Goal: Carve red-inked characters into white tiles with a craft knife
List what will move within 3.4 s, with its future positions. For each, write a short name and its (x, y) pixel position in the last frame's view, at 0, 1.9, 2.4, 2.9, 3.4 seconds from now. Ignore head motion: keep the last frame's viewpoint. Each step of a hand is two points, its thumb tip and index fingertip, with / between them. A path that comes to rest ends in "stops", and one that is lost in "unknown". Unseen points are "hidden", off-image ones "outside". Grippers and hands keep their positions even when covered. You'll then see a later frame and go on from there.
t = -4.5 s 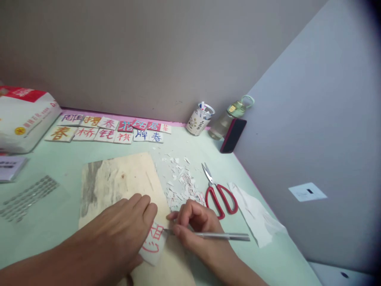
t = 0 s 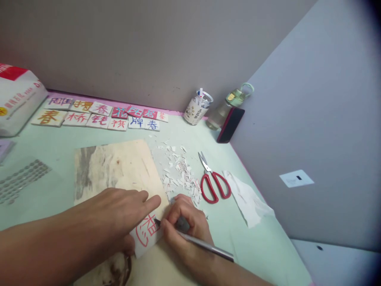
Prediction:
silver craft knife: (193, 240) hidden hidden (157, 223) (187, 246)
left hand: (123, 240)/(150, 216) (135, 232)/(158, 217) (133, 236)/(158, 218) (125, 248)/(158, 217) (135, 233)/(149, 225)

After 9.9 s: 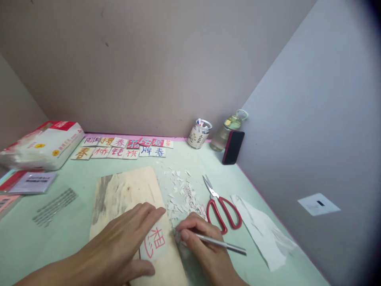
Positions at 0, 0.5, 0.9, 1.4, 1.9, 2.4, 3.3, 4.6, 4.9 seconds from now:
silver craft knife: (210, 241) (200, 231) (190, 233) (194, 236) (188, 241) (185, 244) (186, 247) stops
white tile with red character 想: (154, 242) (160, 236) (160, 239) (160, 239) (160, 240) (159, 241) (158, 241) (158, 240) (157, 234)
left hand: (135, 258)/(166, 216) (140, 270)/(161, 225) (132, 259)/(147, 237) (135, 262)/(147, 235) (141, 256)/(144, 233) (138, 262)/(144, 234) (138, 261)/(145, 235) (133, 247)/(170, 218) (140, 243)/(165, 224)
right hand: (178, 228)/(175, 237) (172, 229)/(182, 233) (169, 222)/(168, 232) (164, 227)/(168, 235) (162, 227)/(166, 238) (161, 228)/(165, 241) (162, 231)/(166, 243) (160, 238)/(166, 247) (163, 237)/(167, 247)

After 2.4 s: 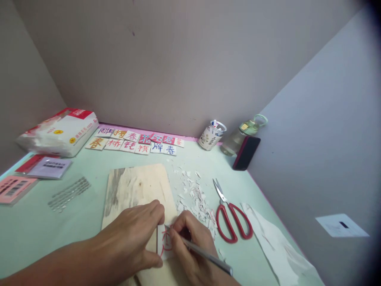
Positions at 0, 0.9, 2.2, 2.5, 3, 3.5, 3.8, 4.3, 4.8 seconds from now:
silver craft knife: (199, 250) (200, 254) (201, 255) (200, 256) (203, 259) (204, 269) (205, 275) (209, 269) (211, 274)
white tile with red character 想: (168, 241) (168, 242) (168, 241) (168, 235) (171, 230) (171, 229) (171, 229) (166, 229) (165, 232)
left hand: (147, 260)/(153, 233) (147, 260)/(155, 234) (142, 244)/(182, 220) (150, 242)/(176, 226) (152, 238)/(167, 227) (153, 238)/(165, 227) (153, 238)/(165, 227) (152, 231)/(172, 219) (152, 235)/(163, 225)
right hand: (174, 230)/(178, 244) (175, 233)/(179, 246) (172, 240)/(179, 251) (175, 239)/(179, 250) (176, 239)/(182, 253) (177, 244)/(181, 257) (177, 247)/(181, 258) (180, 247)/(186, 258) (180, 248)/(189, 257)

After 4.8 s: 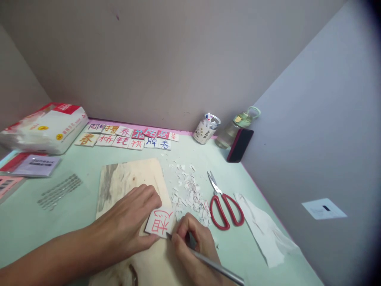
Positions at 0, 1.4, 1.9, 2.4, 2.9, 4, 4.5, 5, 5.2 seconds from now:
silver craft knife: (204, 259) (168, 244) (189, 268) (197, 261) (200, 263) (204, 265) (193, 268) (178, 270) (178, 270)
white tile with red character 想: (160, 223) (159, 223) (165, 220) (158, 222) (158, 223) (157, 225) (155, 233) (158, 234) (159, 235)
left hand: (148, 227)/(157, 217) (147, 229)/(155, 216) (161, 224)/(159, 240) (147, 224)/(167, 203) (148, 229)/(164, 212) (149, 229)/(164, 215) (137, 243)/(157, 217) unknown
right hand: (174, 237)/(183, 245) (175, 245)/(167, 270) (176, 243)/(178, 258) (176, 244)/(183, 252) (178, 240)/(184, 251) (177, 240)/(185, 251) (176, 240)/(185, 254) (178, 241)/(172, 265) (179, 240)/(172, 266)

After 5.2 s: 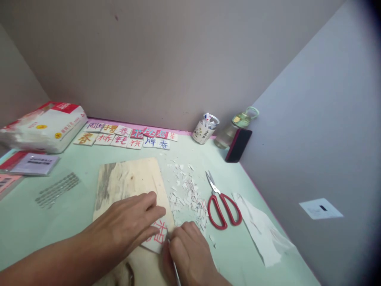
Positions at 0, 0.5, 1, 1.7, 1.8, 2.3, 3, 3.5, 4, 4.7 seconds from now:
silver craft knife: (174, 268) (177, 260) (181, 261) (202, 261) (202, 260) (201, 266) (186, 269) (171, 269) stops
white tile with red character 想: (156, 234) (156, 239) (154, 238) (152, 236) (152, 236) (152, 236) (151, 242) (150, 248) (149, 254) (147, 263)
left hand: (151, 221)/(155, 224) (164, 216)/(156, 236) unknown
right hand: (176, 238)/(169, 263) (177, 236)/(172, 256) (178, 236)/(176, 254) (175, 236)/(181, 247) (176, 237)/(181, 248) (178, 240)/(183, 250) (173, 239)/(178, 252) (170, 243)/(165, 262) (169, 245)/(161, 265) (168, 246)/(162, 263)

